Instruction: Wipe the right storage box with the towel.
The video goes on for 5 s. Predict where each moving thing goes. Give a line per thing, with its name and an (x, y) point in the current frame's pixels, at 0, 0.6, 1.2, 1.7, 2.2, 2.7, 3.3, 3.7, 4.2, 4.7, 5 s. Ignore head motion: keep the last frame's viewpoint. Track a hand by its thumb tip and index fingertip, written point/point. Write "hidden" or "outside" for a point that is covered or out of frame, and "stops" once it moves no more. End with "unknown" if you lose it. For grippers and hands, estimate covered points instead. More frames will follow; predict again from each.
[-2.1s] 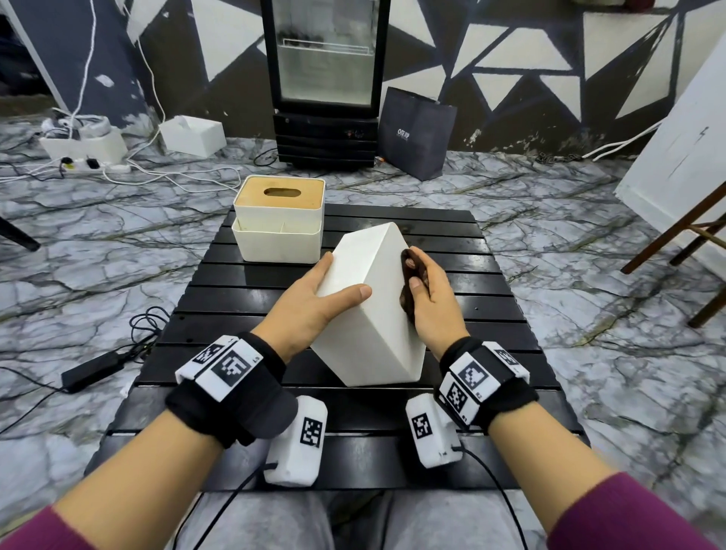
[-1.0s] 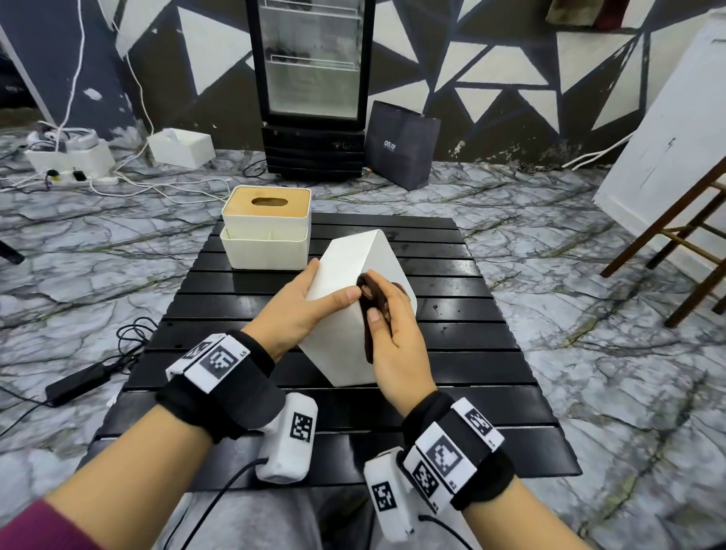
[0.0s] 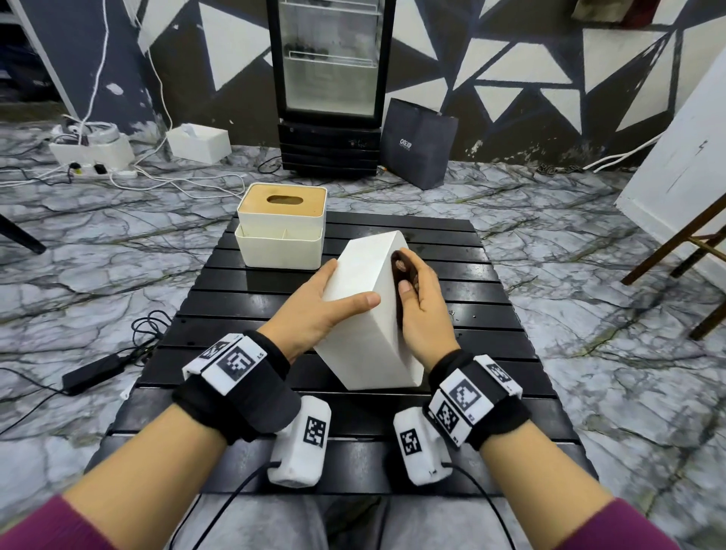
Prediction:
white storage box with wooden lid: (368, 312) (380, 319) (408, 355) (405, 355) (409, 354) (378, 335) (373, 336) (372, 327) stops
dark brown towel: (400, 279) (415, 305) (422, 307) (413, 308) (446, 285) (458, 301) (446, 316) (414, 289) (413, 278) (408, 289) (406, 297)
left hand: (379, 296)/(345, 257) (399, 308)/(358, 254) (438, 380)/(425, 304) (437, 379)/(417, 296) (419, 375)/(404, 290) (338, 325)/(338, 263) (403, 315)/(351, 247) (399, 315)/(361, 237) (391, 311)/(367, 243) stops
right hand: (403, 283)/(402, 251) (414, 310)/(418, 274) (422, 326)/(395, 300) (414, 331)/(392, 304) (447, 290)/(429, 269) (455, 300)/(437, 283) (435, 322)/(426, 301) (412, 295)/(403, 276) (412, 283)/(403, 264) (409, 295)/(396, 277) (408, 302)/(395, 285)

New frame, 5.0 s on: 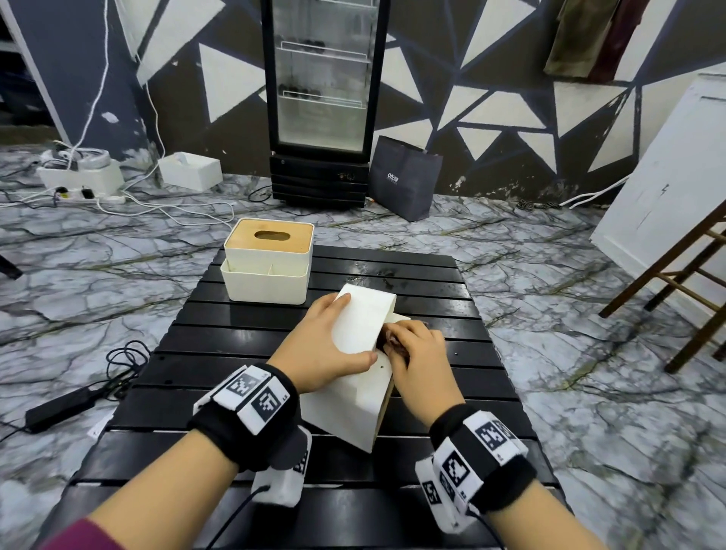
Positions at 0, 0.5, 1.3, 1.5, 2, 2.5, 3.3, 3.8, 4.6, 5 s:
dark brown towel: (388, 338) (388, 341) (392, 319) (391, 333) (400, 395) (385, 409) (380, 416) (383, 414) (451, 451) (452, 488)
left hand: (376, 355)/(350, 289) (379, 354)/(348, 289) (378, 354)/(349, 289) (378, 354)/(349, 289) (377, 344)/(350, 289) (364, 342)/(353, 295) (364, 342)/(352, 297) (365, 342)/(352, 297) (369, 339)/(350, 295) (360, 321)/(350, 291)
right hand: (389, 343)/(377, 325) (391, 345)/(378, 324) (401, 325)/(388, 306) (399, 338)/(384, 318) (395, 383)/(379, 357) (381, 391)/(365, 363) (366, 386)/(360, 363) (370, 382)/(363, 358) (441, 428)/(423, 407) (427, 397)/(414, 375)

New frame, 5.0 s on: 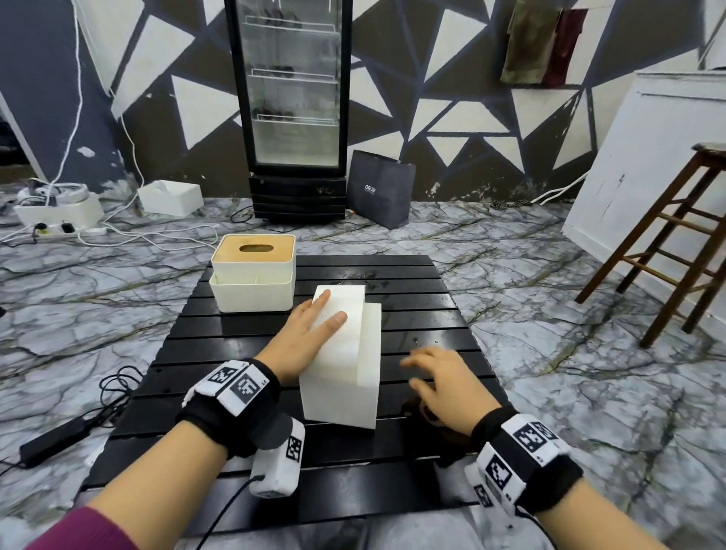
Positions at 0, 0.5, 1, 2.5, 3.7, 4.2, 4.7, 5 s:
white storage box with wooden lid: (343, 357) (341, 355) (327, 362) (329, 393) (342, 382) stops
dark brown towel: (424, 412) (424, 412) (424, 412) (424, 412) (370, 334) (361, 340) (362, 344) (357, 363)
left hand: (340, 312)/(330, 288) (305, 311)/(309, 312) (301, 337)/(280, 310) (310, 393)/(287, 341) (327, 346)/(295, 316) stops
right hand: (406, 375)/(393, 358) (374, 360)/(360, 338) (362, 356)/(370, 325) (411, 407)/(406, 373) (382, 343)/(368, 324) (382, 355)/(362, 338) (382, 361)/(360, 343) (385, 377)/(358, 359)

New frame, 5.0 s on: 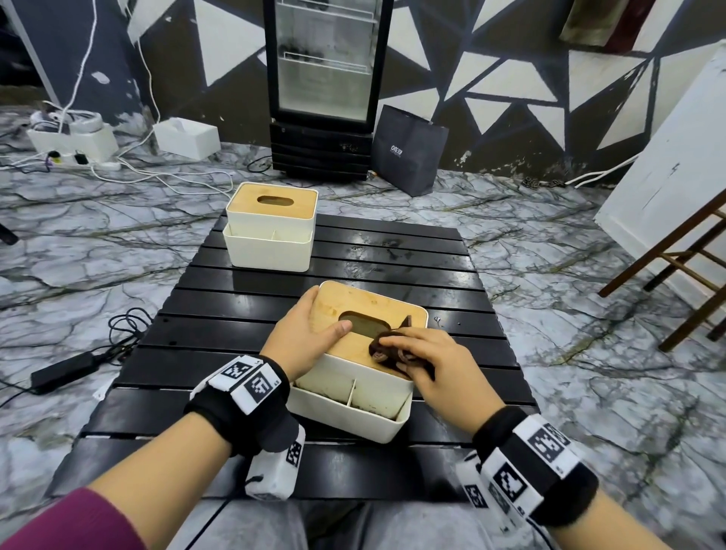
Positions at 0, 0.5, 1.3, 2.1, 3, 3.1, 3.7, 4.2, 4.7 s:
white storage box with wooden lid: (358, 359) (360, 359) (372, 353) (369, 350) (373, 351) (373, 352) (366, 350) (356, 347) (352, 358)
dark brown towel: (395, 352) (415, 315) (429, 362) (410, 320) (396, 363) (396, 365) (415, 307) (424, 378) (402, 402)
left hand: (347, 321)/(317, 282) (350, 350)/(325, 293) (381, 328)/(349, 292) (368, 323)/(345, 281) (368, 323)/(347, 281) (368, 324)/(348, 281) (365, 322)/(353, 279) (354, 311)/(338, 279) (337, 322)/(317, 285)
right hand: (408, 360)/(381, 337) (407, 324)/(390, 307) (415, 360)/(395, 340) (406, 329)/(389, 312) (401, 379)/(374, 361) (402, 385)/(374, 365) (411, 317)/(394, 305) (414, 377)/(391, 357) (398, 379)/(376, 359)

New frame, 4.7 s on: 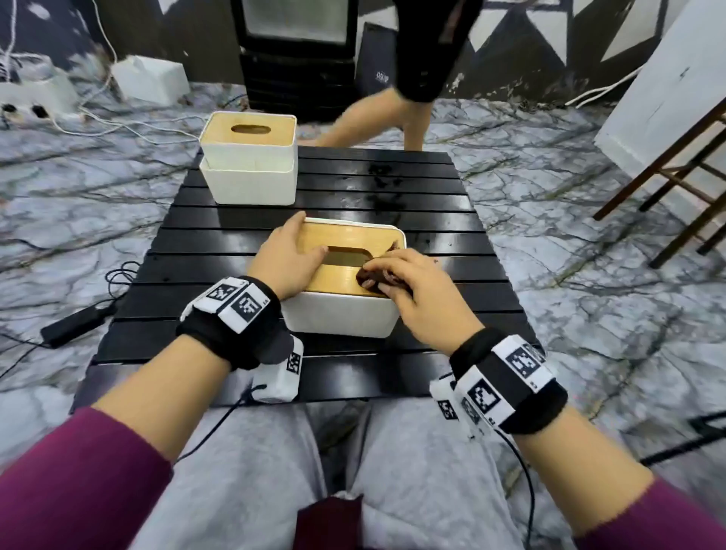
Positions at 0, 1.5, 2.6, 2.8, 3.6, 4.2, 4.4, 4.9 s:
white storage box with wooden lid: (344, 278) (345, 280) (332, 278) (322, 279) (328, 273) stops
dark brown towel: (380, 278) (379, 282) (375, 278) (359, 298) (341, 257) (330, 282) (342, 253) (327, 286)
left hand: (325, 243)/(302, 209) (325, 244)/(307, 208) (298, 243)/(276, 213) (294, 225)/(273, 206) (310, 238)/(288, 198) stops
right hand: (387, 288)/(365, 271) (388, 289)/(361, 272) (372, 280)/(355, 262) (356, 299)/(334, 287) (356, 261)/(324, 245) (345, 292)/(312, 273) (356, 259)/(326, 242) (342, 294)/(307, 278)

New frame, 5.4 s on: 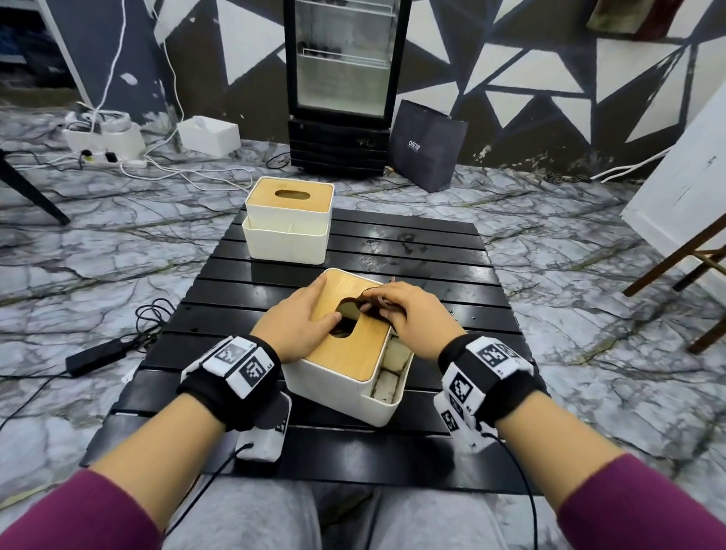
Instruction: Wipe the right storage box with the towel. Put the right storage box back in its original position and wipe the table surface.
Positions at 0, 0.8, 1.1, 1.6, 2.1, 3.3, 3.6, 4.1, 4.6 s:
white storage box with wooden lid: (348, 346) (361, 351) (363, 351) (371, 338) (374, 339) (406, 305) (436, 268) (448, 237) (449, 233)
dark brown towel: (378, 305) (387, 312) (398, 317) (404, 336) (469, 380) (474, 401) stops
left hand: (340, 312)/(327, 268) (382, 378)/(355, 314) (366, 375)/(353, 313) (328, 330)/(337, 302) (329, 333)/(339, 304) (370, 334)/(377, 291) (403, 285)/(408, 251) (419, 247)/(425, 221) (421, 245)/(426, 218)
right hand: (386, 309)/(362, 294) (395, 315)/(374, 299) (405, 323)/(384, 308) (410, 344)/(388, 326) (478, 391)/(459, 371) (452, 341)/(448, 301) (475, 300)/(469, 267) (484, 263)/(482, 238) (484, 257)/(484, 232)

